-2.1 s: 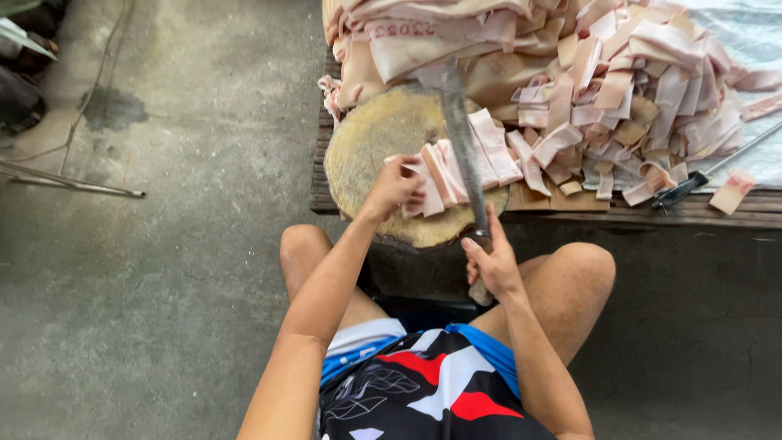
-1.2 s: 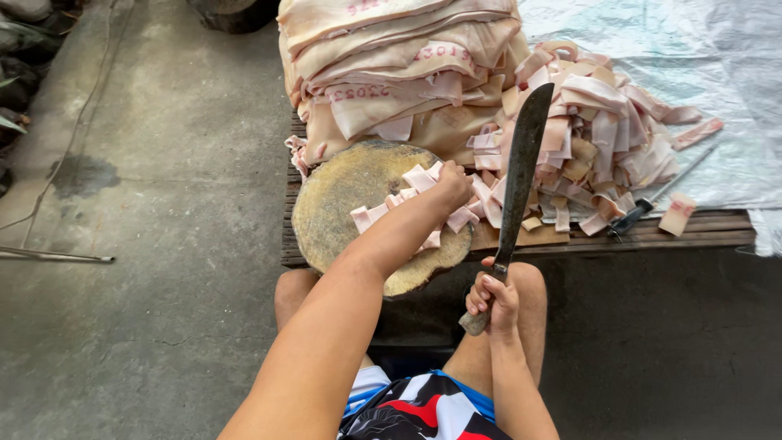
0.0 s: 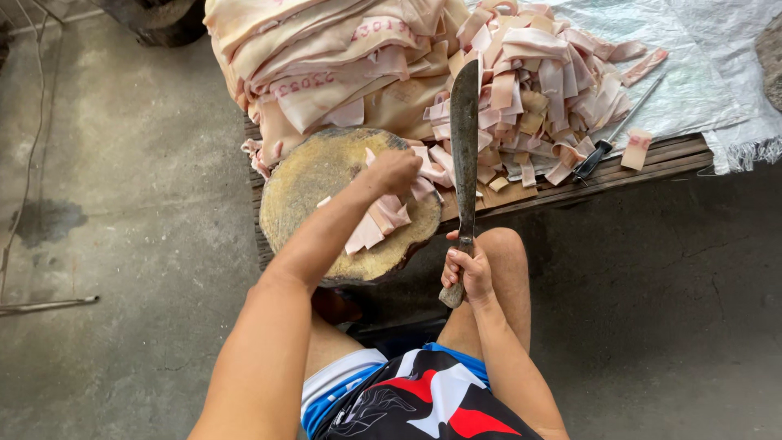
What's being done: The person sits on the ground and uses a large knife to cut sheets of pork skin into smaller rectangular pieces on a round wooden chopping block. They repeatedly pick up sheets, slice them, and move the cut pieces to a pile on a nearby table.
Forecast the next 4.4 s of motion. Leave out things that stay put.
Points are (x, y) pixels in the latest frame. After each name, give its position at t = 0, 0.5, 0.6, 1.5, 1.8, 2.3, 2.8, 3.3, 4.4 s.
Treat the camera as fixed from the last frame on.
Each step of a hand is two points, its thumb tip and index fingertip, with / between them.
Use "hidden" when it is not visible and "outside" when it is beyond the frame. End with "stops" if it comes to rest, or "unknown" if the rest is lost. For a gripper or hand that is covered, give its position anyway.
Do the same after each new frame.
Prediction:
large machete knife: (466, 177) (455, 178) (446, 175) (497, 153) (580, 148) (502, 135) (475, 133) (489, 126) (418, 97)
bunch of cut pork skin pieces: (379, 210) (379, 217) (383, 214) (372, 138) (558, 62) hidden hidden hidden hidden
long stamped pork skin sheet: (332, 93) (332, 93) (332, 93) (332, 93) (332, 93) (332, 93) (332, 93) (332, 93) (318, 85)
left hand: (407, 182)/(410, 171) (332, 258)/(415, 221) (346, 246)/(419, 211) (391, 152)/(384, 132) (552, 50)/(538, 49) (289, 147)/(264, 142) (278, 164)/(270, 162) (218, 157)/(229, 168) (341, 120)/(318, 104)
right hand: (452, 252)/(449, 237) (449, 254)/(446, 238) (442, 254)/(439, 238) (462, 255)/(462, 236) (515, 214)/(523, 195) (474, 235)/(471, 217) (456, 226)/(453, 208) (465, 224)/(461, 203) (418, 181)/(418, 168)

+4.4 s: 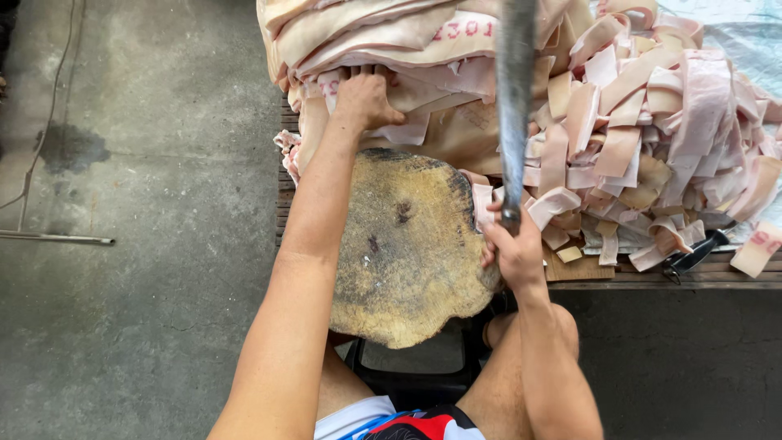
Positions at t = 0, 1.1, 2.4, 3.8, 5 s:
large machete knife: (513, 122) (503, 253) (607, 254) (683, 273) (528, 222)
long stamped pork skin sheet: (397, 93) (414, 269) (663, 243) (695, 296) (394, 271)
left hand: (401, 115)/(378, 90) (381, 242)/(339, 205) (352, 36)/(323, 13) (517, 48)/(500, 18) (319, 261)/(322, 254)
right hand: (489, 224)/(490, 206) (496, 325)/(495, 305) (552, 327)/(553, 308) (584, 355)/(588, 333) (496, 342)/(518, 322)

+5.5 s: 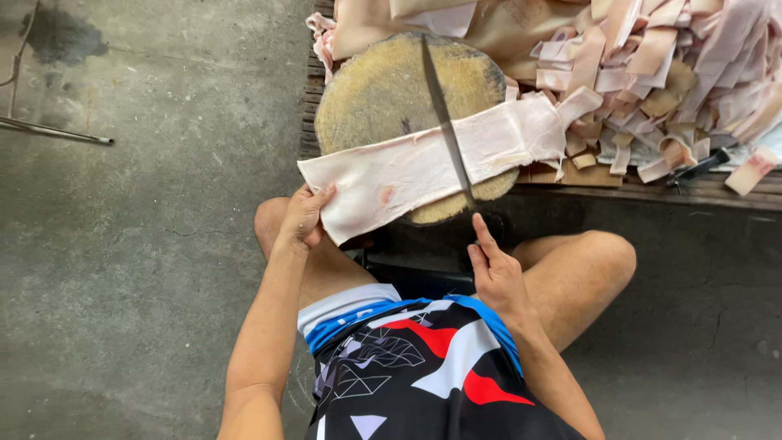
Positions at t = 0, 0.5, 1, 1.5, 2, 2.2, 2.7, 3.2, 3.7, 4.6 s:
large machete knife: (455, 153) (534, 142) (454, 145) (433, 163) (434, 157) (467, 146) (437, 152) (432, 159) (424, 156) (449, 152)
long stamped pork skin sheet: (422, 169) (384, 180) (377, 182) (384, 177) (386, 170) (385, 176) (396, 171) (389, 170) (392, 171) (376, 162)
left hand: (332, 185)/(335, 177) (332, 189)/(333, 179) (337, 185)/(337, 176) (345, 179)/(344, 171) (347, 176)/(346, 166) (353, 174)/(351, 162) (365, 170)/(363, 157) (363, 167)/(363, 154) (363, 164)/(362, 149) (351, 158)/(345, 145)
right hand: (471, 249)/(478, 215) (518, 270)/(554, 240) (474, 225)/(478, 194) (451, 237)/(454, 205) (453, 240)/(457, 209) (478, 224)/(486, 193) (457, 237)/(462, 203) (456, 234)/(458, 204) (447, 238)/(450, 206) (469, 231)/(475, 198)

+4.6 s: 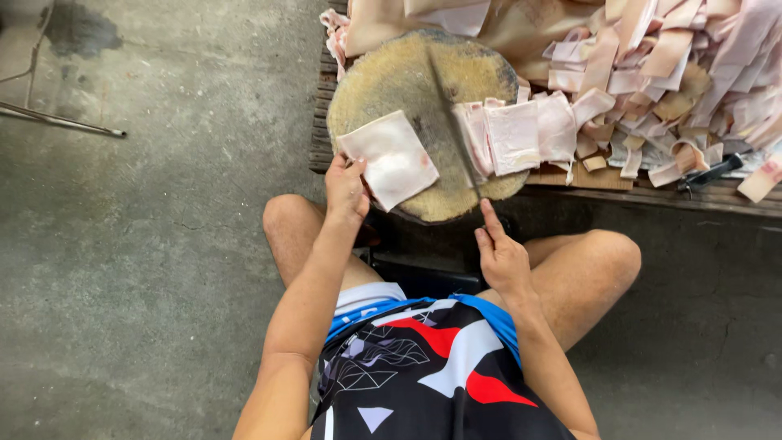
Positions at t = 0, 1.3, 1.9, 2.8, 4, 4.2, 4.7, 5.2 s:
large machete knife: (462, 152) (480, 146) (484, 134) (421, 169) (574, 116) (604, 122) (612, 119) (586, 122)
long stamped pork skin sheet: (389, 160) (418, 167) (416, 153) (401, 161) hidden hidden hidden hidden
bunch of cut pork skin strips: (477, 137) (477, 137) (477, 137) (477, 137) (495, 131) (512, 133) (514, 132) (506, 145)
left hand: (364, 155)/(358, 142) (398, 157)/(389, 150) (391, 170)/(391, 173) (393, 179)/(392, 184) (450, 144)/(487, 127) (440, 169)/(519, 139) (465, 171)/(520, 154) (461, 176)/(544, 142)
right hand: (479, 230)/(486, 198) (486, 220)/(500, 187) (500, 260)/(514, 220) (446, 249)/(447, 219) (555, 219)/(581, 185) (570, 221)/(598, 189) (585, 198)/(615, 168) (556, 203)/(593, 168)

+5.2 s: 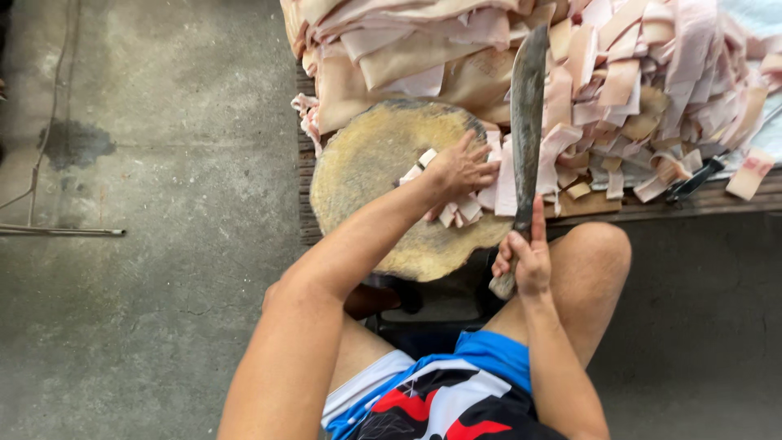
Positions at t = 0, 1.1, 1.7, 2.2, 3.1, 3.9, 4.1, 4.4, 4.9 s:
large machete knife: (525, 159) (518, 178) (486, 175) (459, 174) (486, 146) (401, 196) (410, 176) (445, 167) (423, 175)
bunch of cut pork skin strips: (447, 196) (463, 179) (533, 29) hidden hidden hidden hidden hidden hidden
short pork skin sheet: (511, 177) (511, 177) (511, 177) (525, 175) (389, 171) (362, 207) stops
left hand: (423, 222)/(495, 179) (446, 197)/(457, 173) (541, 35)/(503, 10) (546, 177)/(550, 151) (334, 203)/(327, 179) (313, 223)/(314, 208) (307, 217)/(310, 207) (307, 221)/(311, 211) (323, 217)/(327, 205)
right hand: (513, 236)/(542, 198) (505, 255)/(532, 216) (482, 245)/(502, 208) (476, 240)/(476, 232) (500, 212)/(511, 171) (431, 274)/(427, 242) (444, 277)/(446, 238) (449, 286)/(457, 257) (447, 274)/(451, 240)

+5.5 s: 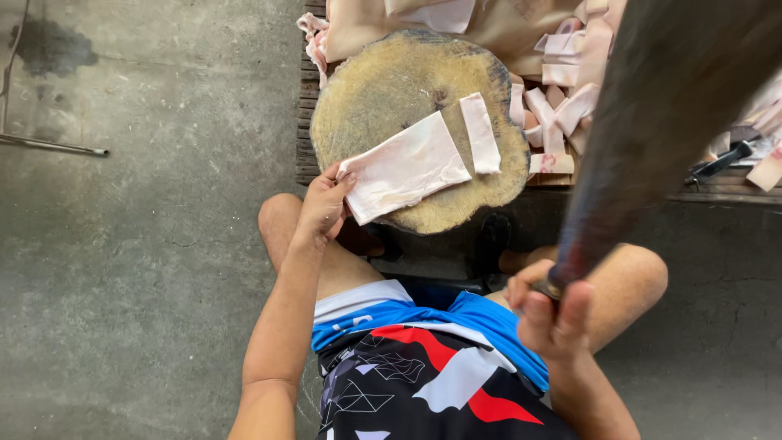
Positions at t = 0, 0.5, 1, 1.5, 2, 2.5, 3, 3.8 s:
large machete knife: (623, 153) (470, 156) (441, 172) (503, 141) (455, 149) (429, 177) (446, 140) (589, 146)
short pork skin sheet: (404, 167) (402, 170) (404, 171) (405, 175) (404, 179) (404, 181) (405, 173) (481, 165)
bunch of cut pork skin strips: (480, 133) (480, 133) (480, 133) (480, 133) (480, 133) (480, 133) (480, 133) (538, 129)
left hand: (355, 176)/(360, 161) (364, 173)/(369, 162) (368, 173)/(374, 163) (366, 172)/(369, 166) (374, 170)/(378, 166) (381, 169)/(382, 166) (347, 173)/(345, 159) (453, 194)/(522, 140)
right hand: (531, 306)/(564, 290) (484, 263)/(492, 225) (465, 258)/(469, 225) (513, 277)/(532, 237) (480, 254)/(488, 216) (454, 251)/(456, 215) (471, 274)/(462, 254) (557, 244)/(551, 234)

